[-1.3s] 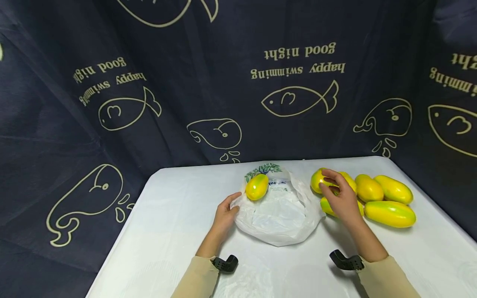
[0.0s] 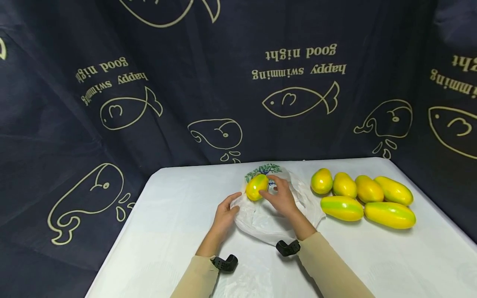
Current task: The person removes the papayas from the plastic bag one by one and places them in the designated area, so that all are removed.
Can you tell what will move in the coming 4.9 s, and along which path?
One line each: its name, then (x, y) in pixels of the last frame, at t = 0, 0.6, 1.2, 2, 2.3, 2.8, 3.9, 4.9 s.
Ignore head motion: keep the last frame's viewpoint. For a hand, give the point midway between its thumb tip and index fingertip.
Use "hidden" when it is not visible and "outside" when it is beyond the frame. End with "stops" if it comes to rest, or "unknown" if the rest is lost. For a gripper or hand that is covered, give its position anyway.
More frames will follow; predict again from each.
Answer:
yellow papaya: (257, 187) (255, 188) (256, 188) (259, 185) (263, 182) (276, 181) (329, 201) (357, 229)
right hand: (265, 184) (254, 184) (254, 186) (259, 185) (263, 182) (278, 182) (339, 200) (372, 224)

